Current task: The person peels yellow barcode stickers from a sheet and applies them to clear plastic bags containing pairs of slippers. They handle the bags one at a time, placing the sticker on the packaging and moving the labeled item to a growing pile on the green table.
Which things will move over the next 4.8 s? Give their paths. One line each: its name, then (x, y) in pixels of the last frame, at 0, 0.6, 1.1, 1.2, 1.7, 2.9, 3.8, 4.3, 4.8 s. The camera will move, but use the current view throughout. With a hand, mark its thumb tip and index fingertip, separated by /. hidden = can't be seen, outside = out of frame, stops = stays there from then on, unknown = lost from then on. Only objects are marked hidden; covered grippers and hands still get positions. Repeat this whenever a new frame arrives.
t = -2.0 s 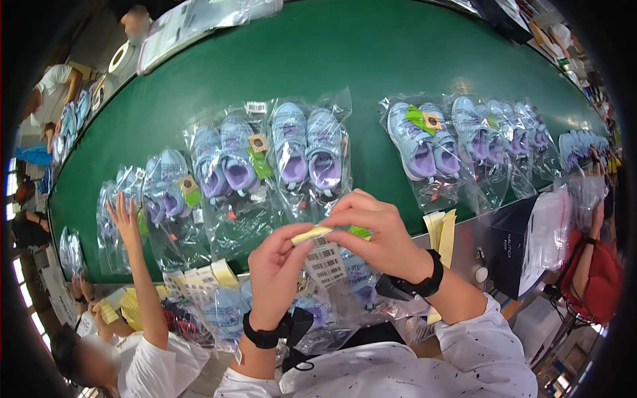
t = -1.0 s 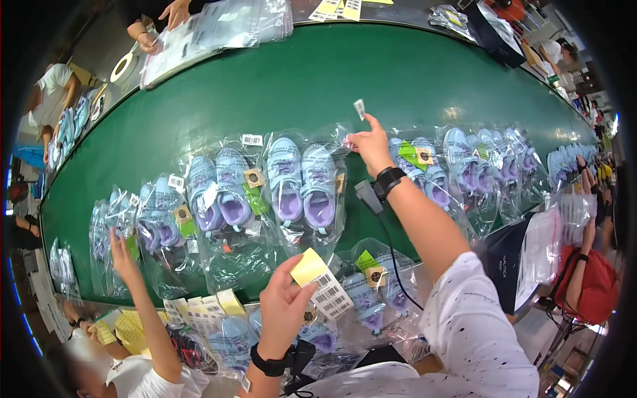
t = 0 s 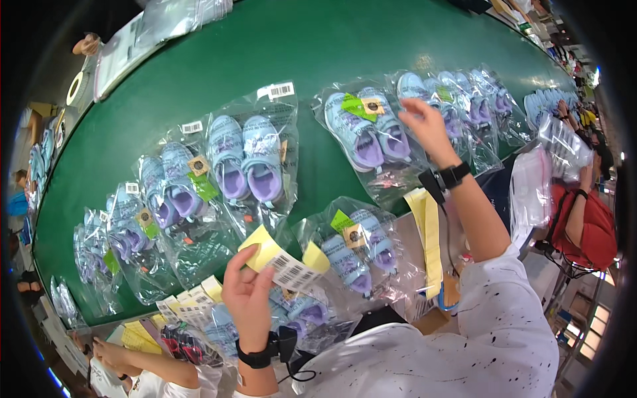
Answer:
yellow barcode sticker sheet: (281, 263) (331, 238) (331, 221) (332, 216) (337, 223) (393, 215) (378, 206) (394, 197) (406, 199)
white barcode sticker: hidden (315, 229) (349, 166) (367, 93) (336, 89) hidden hidden hidden hidden
white barcode sticker: hidden hidden hidden hidden hidden (402, 205) (432, 43) (398, 66) (409, 60)
left hand: (270, 271)/(252, 246) (319, 233)/(313, 214) (333, 227)/(310, 196) (333, 224)/(311, 193) (340, 235)/(318, 203) (385, 216)/(380, 200) (381, 213)/(360, 187) (399, 205)/(379, 178) (407, 202)/(399, 188)
right hand: (391, 119)/(396, 97) (333, 219)/(328, 207) (367, 151)/(370, 151) (373, 99)/(375, 99) (343, 87)/(345, 78) (401, 206)/(399, 199) (400, 64)/(404, 53) (379, 70)/(379, 68) (465, 99)/(468, 88)

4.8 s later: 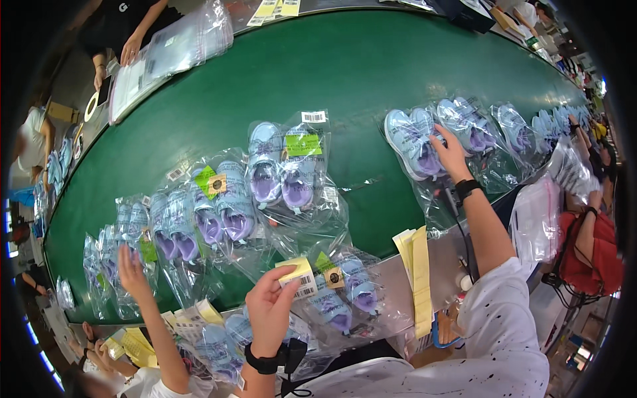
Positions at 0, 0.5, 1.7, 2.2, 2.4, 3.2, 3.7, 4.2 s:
yellow barcode sticker sheet: (297, 279) (330, 266) (349, 263) (337, 258) (343, 264) (388, 244) (360, 243) (368, 237)
bagged pair of blue slippers: (418, 145) (359, 155) stops
bagged blue slippers with green and brown tags: (468, 127) (468, 127) (468, 127) (457, 129) (445, 130) (368, 142) stops
white barcode sticker: hidden (337, 255) (399, 108) stops
white barcode sticker: hidden hidden hidden hidden hidden (376, 233) (447, 113) (450, 115)
left hand: (296, 281)/(292, 266) (319, 260)/(317, 249) (345, 264)/(329, 237) (333, 269)/(316, 245) (335, 265)/(323, 243) (380, 243)/(370, 222) (359, 242)/(341, 217) (367, 242)/(346, 220)
right hand: (430, 137)/(436, 122) (340, 249)/(338, 237) (374, 111)/(378, 112) (464, 108)/(472, 95) (461, 120)/(465, 118) (394, 230)/(393, 223) (448, 137)/(455, 128) (439, 130)/(447, 119)

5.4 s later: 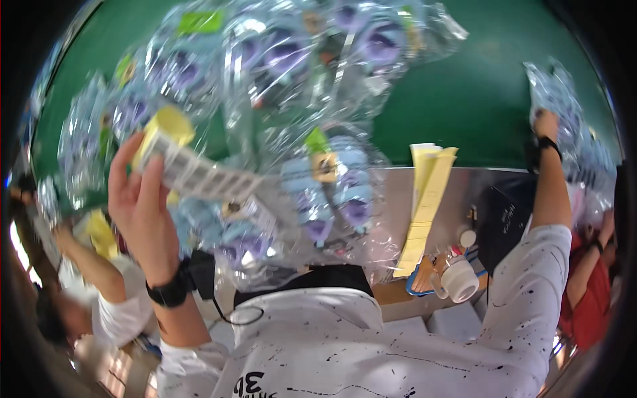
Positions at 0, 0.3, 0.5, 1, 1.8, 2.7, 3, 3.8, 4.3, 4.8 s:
yellow barcode sticker sheet: (181, 159) (203, 173) (230, 164) (319, 180) (335, 181) (354, 164) (358, 160) (338, 185) (355, 182) (381, 168)
bagged pair of blue slippers: (549, 101) (530, 83) (435, 45) (376, 33) stops
left hand: (158, 156)/(140, 128) (191, 164)/(188, 143) (225, 158)/(227, 137) (315, 187)/(315, 169) (323, 181)/(328, 166) (353, 172)/(355, 153) (348, 169)/(351, 148) (337, 183)/(344, 159) (346, 176)/(354, 148) (366, 184)/(372, 144)
right hand: (544, 119)/(543, 117) (525, 76)/(527, 74) (431, 55)/(422, 42) (347, 180)/(343, 166) (355, 179)/(355, 164) (370, 167)/(370, 155) (368, 166)/(365, 157) (348, 182)/(347, 169) (354, 191)/(357, 165) (383, 172)/(390, 156)

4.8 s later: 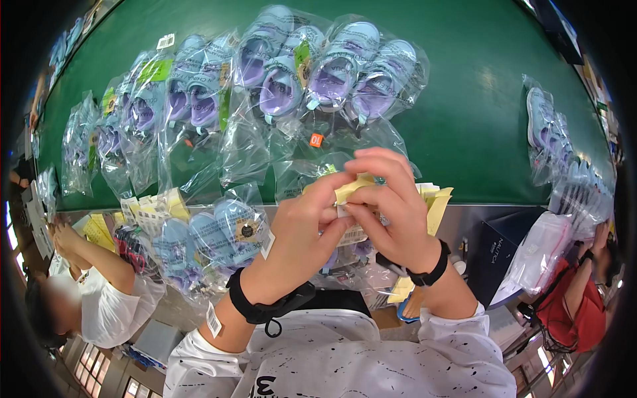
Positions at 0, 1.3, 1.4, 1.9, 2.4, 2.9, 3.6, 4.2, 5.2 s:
yellow barcode sticker sheet: (350, 204) (365, 208) (366, 209) (369, 230) (249, 313) (167, 300) (203, 284) (316, 214) (329, 198)
bagged blue slippers with brown tag: (227, 237) (227, 237) (227, 237) (227, 237) (227, 237) (282, 232) (471, 71) (394, 63) (394, 63)
white barcode sticker: (343, 210) (419, 62) (412, 62) (410, 62) hidden hidden hidden hidden hidden
white barcode sticker: hidden hidden hidden hidden hidden hidden hidden (307, 210) (486, 90)
left hand: (337, 218)/(344, 182) (356, 216)/(348, 170) (357, 216)/(350, 170) (355, 243)/(351, 198) (242, 322)/(226, 285) (160, 306)/(140, 279) (196, 289)/(182, 263) (307, 211)/(306, 186) (318, 197)/(312, 155)
right hand: (351, 208)/(357, 194) (426, 62)/(424, 65) (417, 60)/(416, 64) (407, 63)/(413, 63) (375, 163)/(372, 149) (306, 284)/(284, 268) (455, 125)/(464, 108) (369, 140)/(371, 123) (450, 116)/(450, 120)

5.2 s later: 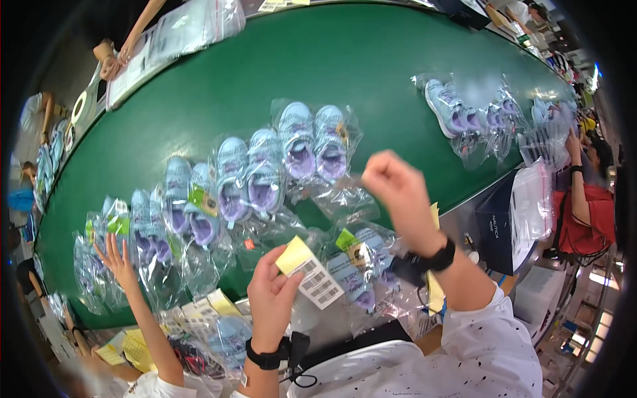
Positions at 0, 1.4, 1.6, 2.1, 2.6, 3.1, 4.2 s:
yellow barcode sticker sheet: (310, 273) (367, 236) (367, 244) (399, 231) (416, 214) (398, 199) (411, 206)
bagged pair of blue slippers: (453, 109) (453, 109) (453, 109) (384, 125) stops
bagged pair of blue slippers: (488, 111) (488, 111) (488, 111) (488, 111) (488, 111) (488, 111) (476, 118)
white barcode sticker: (348, 182) (379, 118) (377, 119) hidden hidden hidden hidden
white barcode sticker: hidden hidden hidden (399, 224) (412, 198) (430, 92) (401, 88)
left hand: (301, 275)/(287, 247) (360, 240)/(339, 210) (358, 245)/(332, 214) (389, 224)/(384, 209) (405, 205)/(399, 192) (393, 201)/(374, 177) (405, 207)/(393, 187)
right hand: (368, 177)/(370, 180) (369, 129)/(371, 115) (439, 111)/(446, 94) (396, 146)/(403, 119) (425, 197)/(422, 189) (426, 96)/(425, 96) (480, 119)/(484, 114)

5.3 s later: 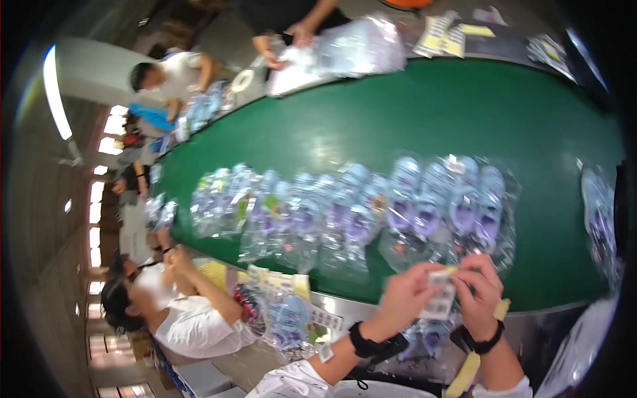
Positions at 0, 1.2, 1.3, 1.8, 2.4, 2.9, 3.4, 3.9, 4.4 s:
yellow barcode sticker sheet: (439, 292) (452, 263) (447, 262) (454, 267) (454, 274) (489, 277) (496, 282) (494, 264) (482, 260)
bagged pair of blue slippers: (599, 209) (599, 209) (599, 209) (599, 209) (593, 203) (544, 199) (515, 202) stops
white barcode sticker: hidden (503, 220) (531, 172) (512, 161) (508, 169) stops
white barcode sticker: hidden hidden hidden hidden hidden hidden (492, 280) (493, 275) (531, 168)
left hand: (440, 288)/(440, 265) (448, 270)/(445, 242) (445, 271)/(443, 244) (449, 277)/(446, 249) (447, 280)/(447, 262) (484, 273)/(485, 257) (490, 284)/(493, 271) (485, 276)/(482, 249) (479, 269)/(475, 245)
right hand: (452, 279)/(456, 276) (492, 230)/(494, 230) (520, 184)/(519, 184) (495, 163)/(495, 164) (595, 205)/(601, 197) (539, 226)/(547, 204) (507, 281)/(512, 276) (518, 268)/(523, 266) (535, 168)/(537, 169)

